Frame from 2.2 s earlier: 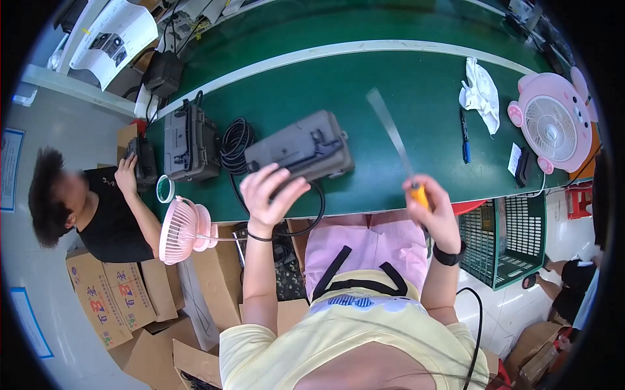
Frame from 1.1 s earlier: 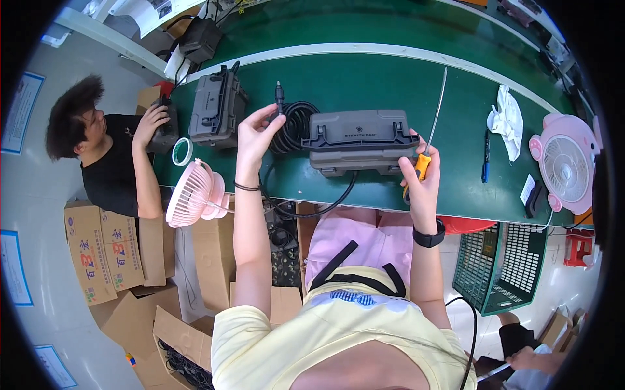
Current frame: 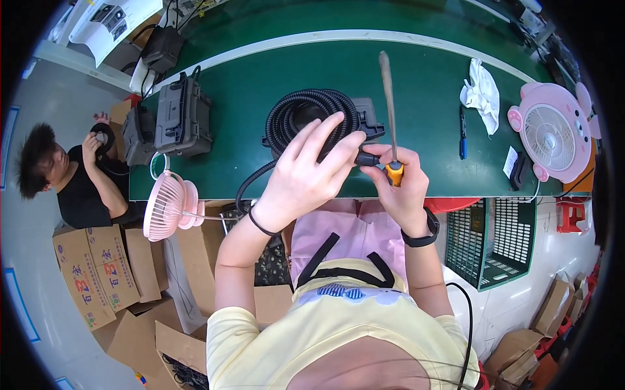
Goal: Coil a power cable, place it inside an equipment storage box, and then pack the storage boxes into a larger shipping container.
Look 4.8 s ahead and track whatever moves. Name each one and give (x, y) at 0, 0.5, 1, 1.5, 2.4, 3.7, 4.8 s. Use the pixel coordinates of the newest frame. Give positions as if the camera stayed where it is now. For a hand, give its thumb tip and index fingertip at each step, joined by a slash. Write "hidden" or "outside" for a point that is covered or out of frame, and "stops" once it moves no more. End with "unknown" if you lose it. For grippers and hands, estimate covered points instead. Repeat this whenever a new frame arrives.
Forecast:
long screwdriver with orange handle: (393, 132) (397, 125) (402, 128) (403, 130) (373, 105) (347, 168) (389, 132)
gray plastic equipment case: (357, 119) (357, 119) (357, 119) (357, 119) (313, 130) (254, 256) (267, 274)
coiled black power cable: (311, 123) (313, 125) (309, 124) (312, 131) (247, 195) (220, 278) (263, 289)
left hand: (345, 156)/(349, 150) (346, 168)/(368, 161) (345, 162)/(353, 147) (343, 165)/(372, 176) (234, 209)/(225, 207) (234, 274)/(235, 263) (266, 289)/(260, 289)
right hand: (362, 166)/(385, 155) (362, 169)/(380, 155) (357, 175)/(385, 158) (361, 171)/(378, 163) (360, 171)/(369, 119) (316, 206)/(337, 190) (373, 139)/(381, 139)

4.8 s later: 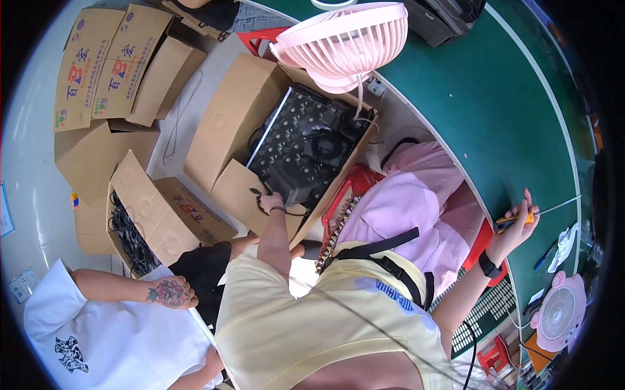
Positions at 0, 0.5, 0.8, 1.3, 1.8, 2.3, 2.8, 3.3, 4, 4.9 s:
gray plastic equipment case: (289, 181) (292, 184) (302, 177) (313, 177) (307, 175) (309, 175) (313, 177) (312, 179) (304, 173) (312, 176)
coiled black power cable: (270, 191) (271, 197) (282, 191) hidden hidden hidden hidden hidden hidden (315, 166)
left hand: (274, 193)/(266, 188) (288, 197)/(278, 180) (293, 180)/(281, 173) (308, 177)/(302, 184) (300, 179)/(286, 179) (309, 176)/(284, 174) (316, 173)/(300, 179) (313, 173)/(300, 184) (304, 183)/(284, 176) (312, 168)/(291, 162)
right hand: (526, 201)/(529, 207) (527, 201)/(530, 208) (529, 204)/(532, 210) (533, 207)/(535, 202) (533, 209)/(536, 211) (533, 210)/(536, 213) (533, 212)/(536, 215) (533, 213)/(537, 217) (534, 212)/(537, 213) (532, 208)/(536, 212)

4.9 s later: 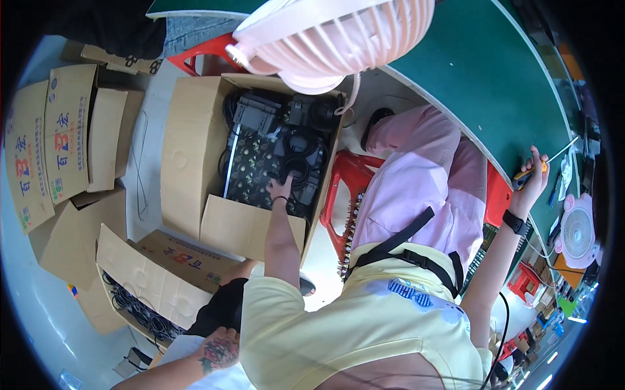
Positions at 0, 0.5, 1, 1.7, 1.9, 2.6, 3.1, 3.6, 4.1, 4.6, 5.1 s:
long screwdriver with orange handle: (547, 162) (542, 160) (550, 167) (538, 162) (542, 166) (544, 181) (545, 183) (546, 184) (548, 191) (551, 203) (554, 190)
gray plastic equipment case: hidden hidden hidden hidden (560, 58) (579, 179) (564, 152) (565, 156) stops
coiled black power cable: hidden hidden hidden hidden hidden (562, 196) (585, 185) hidden (587, 147) stops
left hand: (293, 174)/(268, 174) (272, 175)/(249, 183) (533, 94)/(542, 93) (515, 9)/(510, 1) (518, 48)/(515, 39) (533, 145)/(557, 146) (541, 199)/(566, 172) (515, 87)/(546, 67) (511, 145)/(517, 134) (554, 197)/(565, 201) (544, 145)/(549, 131)
right hand: (535, 153)/(540, 155) (530, 151)/(533, 155) (540, 167)/(540, 163) (532, 166)/(531, 162) (533, 167)/(534, 163) (531, 180)/(537, 176) (535, 180)/(538, 177) (536, 182)/(539, 179) (539, 184)/(541, 187) (539, 191)/(542, 200) (542, 186)/(546, 191)

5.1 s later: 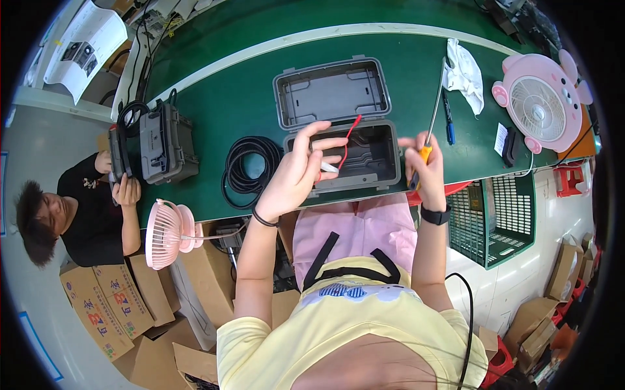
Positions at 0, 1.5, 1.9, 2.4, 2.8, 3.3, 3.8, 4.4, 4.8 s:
long screwdriver with orange handle: (430, 132) (424, 109) (419, 108) (415, 102) (414, 98) (407, 100) (413, 88) (392, 66) (409, 85)
gray plastic equipment case: (338, 136) (332, 123) (332, 123) (329, 121) (328, 120) (328, 110) (327, 118) (327, 99) (334, 97)
left hand: (318, 150)/(326, 123) (319, 156)/(295, 155) (308, 158)/(297, 156) (300, 151)/(292, 144) (294, 133)/(282, 134) (298, 125)/(264, 93) (296, 131)/(267, 96) (298, 101)/(268, 76) (339, 87)/(341, 61)
right hand: (405, 150)/(419, 145) (388, 122)/(409, 128) (387, 121)/(403, 128) (384, 114)/(399, 122) (382, 111)/(397, 117) (374, 120)/(392, 121) (375, 105)/(393, 108) (362, 85)/(384, 85) (393, 106)/(401, 98)

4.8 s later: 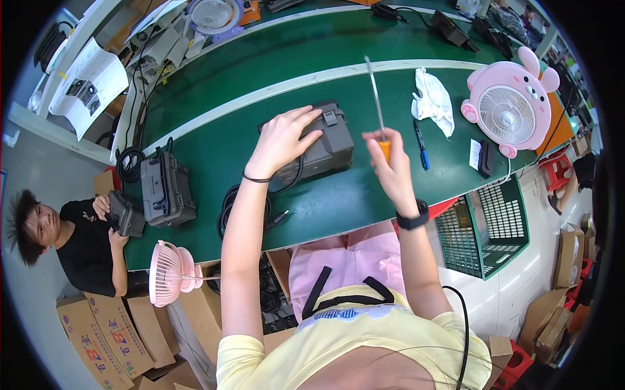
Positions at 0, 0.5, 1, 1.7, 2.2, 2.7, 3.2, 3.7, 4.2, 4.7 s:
long screwdriver with orange handle: (380, 122) (343, 174) (334, 180) (331, 188) (337, 215) (389, 158) (392, 156) (380, 155) (372, 182) (371, 181)
gray plastic equipment case: (314, 142) (310, 136) (307, 137) (307, 136) (306, 143) (331, 189) (335, 194) (333, 186) (325, 187) (325, 187)
coiled black power cable: (238, 209) (238, 209) (238, 209) (238, 209) (238, 209) (238, 209) (247, 215) (300, 176) (304, 175) (308, 180)
left hand: (318, 132)/(318, 108) (277, 113)/(275, 106) (278, 123)/(278, 117) (276, 128)/(276, 119) (269, 146)/(271, 131) (304, 220)/(308, 217) (272, 237)/(265, 220) (324, 224)/(328, 202) (325, 220)/(328, 208) (329, 222)/(336, 215)
right hand: (367, 144)/(374, 135) (362, 200)/(355, 179) (348, 205)/(342, 182) (348, 216)/(342, 189) (349, 232)/(345, 209) (376, 182)/(378, 170) (372, 211)/(383, 170) (345, 208)/(370, 176) (336, 225)/(361, 216) (341, 231)/(361, 219)

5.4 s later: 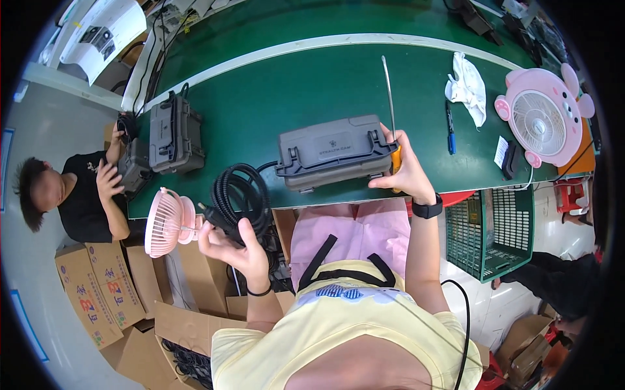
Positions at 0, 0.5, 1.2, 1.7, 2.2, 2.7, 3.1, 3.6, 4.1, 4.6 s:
long screwdriver with orange handle: (393, 127) (371, 154) (359, 174) (311, 211) (292, 215) (372, 133) (344, 128) (341, 124) (349, 110) (347, 114)
gray plastic equipment case: (334, 153) (289, 187) (274, 225) (252, 269) (236, 284) (246, 294) (275, 297) (283, 284) (268, 280) (270, 279)
coiled black power cable: (241, 198) (255, 212) (252, 253) (245, 291) (233, 308) (261, 306) (280, 315) (292, 303) (284, 267) (292, 282)
left hand: (244, 217)/(204, 220) (275, 213)/(231, 195) (276, 260)/(223, 231) (258, 289)/(219, 270) (240, 300)/(212, 297) (251, 300)/(244, 313) (276, 310)/(264, 308) (283, 298)/(284, 291) (283, 289)/(280, 279) (284, 287)/(284, 278)
right hand: (367, 185)/(389, 144) (350, 218)/(371, 178) (341, 216)/(357, 195) (311, 254)/(321, 230) (295, 244)/(303, 231) (353, 136)/(362, 139) (331, 134)/(338, 135) (328, 129)/(335, 128) (338, 118)/(344, 117) (336, 121)/(341, 119)

